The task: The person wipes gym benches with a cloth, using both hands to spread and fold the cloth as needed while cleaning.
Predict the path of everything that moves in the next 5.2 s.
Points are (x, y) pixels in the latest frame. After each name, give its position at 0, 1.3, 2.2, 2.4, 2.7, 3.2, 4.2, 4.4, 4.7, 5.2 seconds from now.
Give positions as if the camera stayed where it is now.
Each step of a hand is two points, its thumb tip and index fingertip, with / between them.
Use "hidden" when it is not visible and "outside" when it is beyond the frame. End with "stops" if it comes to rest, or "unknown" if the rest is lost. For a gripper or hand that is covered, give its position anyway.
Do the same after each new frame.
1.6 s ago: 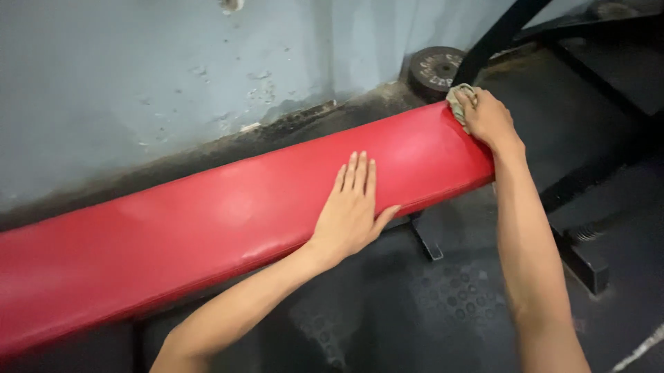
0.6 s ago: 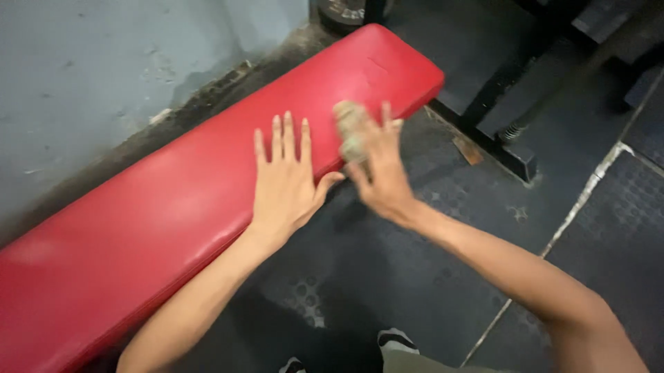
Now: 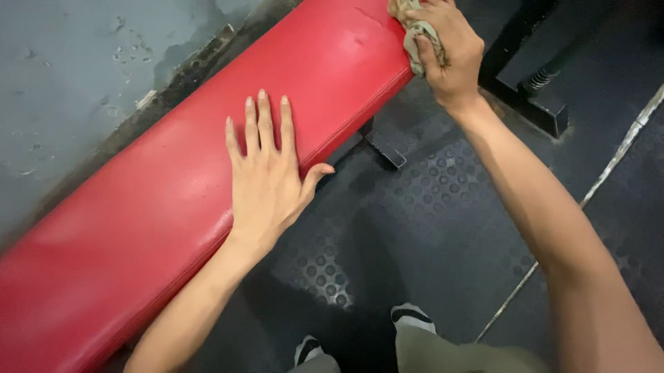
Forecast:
beige-green cleaning cloth: (417, 31) hidden hidden hidden hidden (397, 143) (394, 153) (394, 155) (399, 159) hidden
left hand: (333, 163)/(280, 100) (342, 169)/(277, 99) (342, 169)/(281, 98) (344, 170)/(284, 99) (340, 173)/(281, 102) (334, 167)/(280, 104) (350, 161)/(289, 95) (350, 154)/(289, 92) (342, 213)/(338, 185) (241, 328)/(246, 321)
right hand: (415, 35)/(411, 16) (355, 136)/(363, 109) (353, 113)/(364, 97) (353, 119)/(361, 103) (356, 123)/(361, 106) (398, 155)/(402, 129) (378, 145)/(376, 129) (399, 164)/(393, 137) (408, 174)/(399, 150) (315, 167)/(300, 153)

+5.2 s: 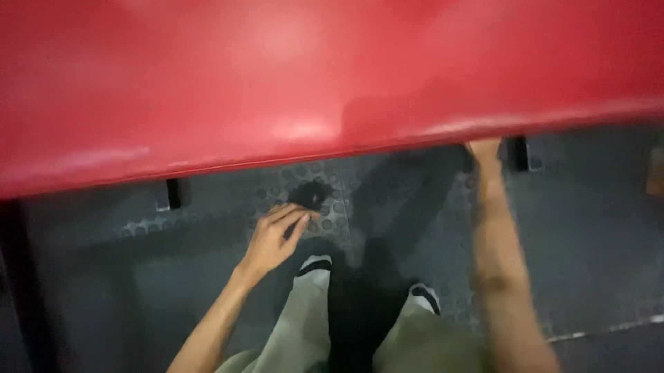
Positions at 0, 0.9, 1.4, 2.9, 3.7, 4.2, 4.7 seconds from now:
left hand: (310, 213)/(316, 210) (331, 191)/(337, 191) (325, 195)/(333, 194) outside unknown
right hand: (445, 109)/(443, 85) (437, 140)/(441, 121) (374, 130)/(391, 112) outside unknown

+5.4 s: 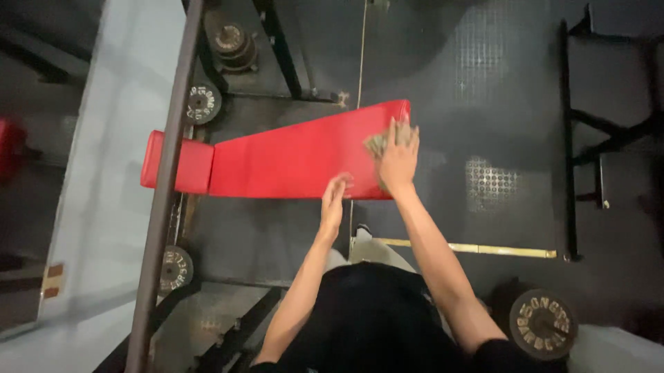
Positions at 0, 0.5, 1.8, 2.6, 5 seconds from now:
beige-green cleaning cloth: (386, 144) (346, 110) (392, 119) (394, 166) (383, 108)
left hand: (341, 183)/(347, 175) (313, 141)/(310, 133) (356, 116)/(366, 98) (345, 108)/(365, 102) (397, 78)/(385, 100)
right hand: (373, 149)/(400, 116) (329, 133)/(331, 116) (371, 116)/(408, 101) (374, 156)/(404, 157) outside

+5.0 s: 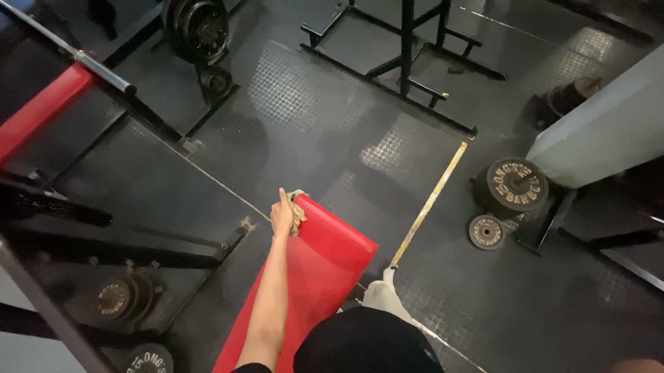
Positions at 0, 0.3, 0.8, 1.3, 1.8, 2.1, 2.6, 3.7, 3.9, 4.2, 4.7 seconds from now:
beige-green cleaning cloth: (296, 212) (297, 202) (341, 246) (342, 245) (345, 248) (345, 249) (315, 221) (295, 231) (300, 241) (315, 264) (296, 287)
left hand: (281, 189)/(289, 206) (304, 212)/(295, 203) (356, 249)/(351, 228) (353, 247)/(349, 228) (357, 250)/(349, 231) (356, 251)/(349, 232) (325, 231)/(315, 218) (290, 238)/(281, 236) (310, 254)/(287, 251) (338, 282)/(313, 282) (305, 287)/(291, 296)
right hand: (623, 312)/(614, 302) (515, 268)/(509, 260) (355, 245)/(357, 224) (349, 247)/(352, 226) (357, 254)/(357, 230) (357, 255)/(355, 231) (369, 258)/(374, 229) (312, 234)/(305, 214) (318, 230)/(311, 213) (319, 234)/(311, 220) (320, 242)/(312, 225)

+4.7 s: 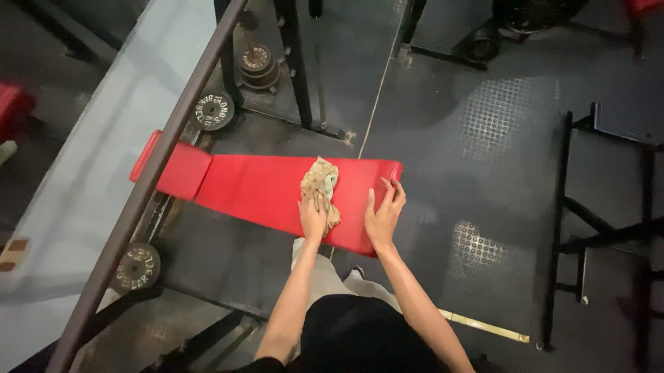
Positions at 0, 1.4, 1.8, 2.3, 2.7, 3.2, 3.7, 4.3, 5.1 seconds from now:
beige-green cleaning cloth: (320, 190) (370, 170) (363, 165) (357, 170) (345, 214) (351, 241) (408, 216) (411, 241) (375, 243)
left hand: (322, 198)/(310, 188) (376, 169)/(367, 153) (370, 156)/(360, 150) (357, 166)/(350, 158) (343, 229)/(338, 219) (364, 244)/(355, 209) (361, 221)/(365, 214) (392, 241)/(399, 239) (359, 238)/(362, 235)
right hand: (370, 192)/(384, 179) (389, 195)/(394, 184) (382, 194)/(391, 183) (381, 192)/(389, 183) (377, 193)/(384, 184) (366, 236)/(361, 231) (449, 237)/(442, 236) (398, 268)/(425, 242) (392, 260)/(392, 242)

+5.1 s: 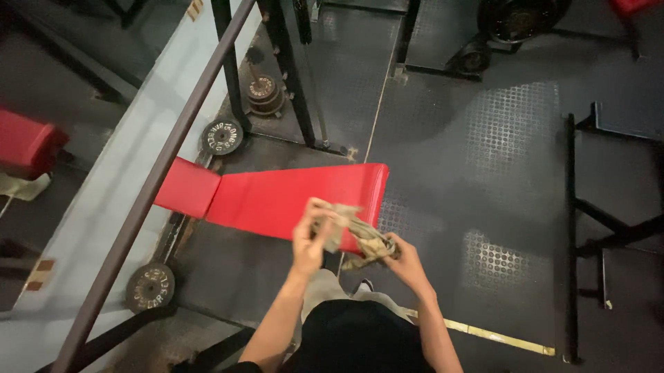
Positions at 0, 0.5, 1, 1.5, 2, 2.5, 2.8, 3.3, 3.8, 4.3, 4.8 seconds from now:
beige-green cleaning cloth: (358, 235) (403, 231) (422, 251) (414, 232) (456, 203) (583, 145) (601, 184) outside outside outside outside
left hand: (335, 225)/(338, 222) (348, 226)/(343, 209) (402, 261)/(407, 239) (404, 232)/(403, 214) (445, 185)/(462, 188) (590, 120)/(603, 129) (590, 175)/(605, 169) outside/(663, 158) outside outside outside
right hand: (381, 255)/(380, 238) (422, 250)/(418, 250) (453, 263)/(444, 248) (457, 260)/(455, 254) (494, 197)/(517, 175) (584, 151)/(613, 141) (627, 183)/(611, 179) outside outside outside outside

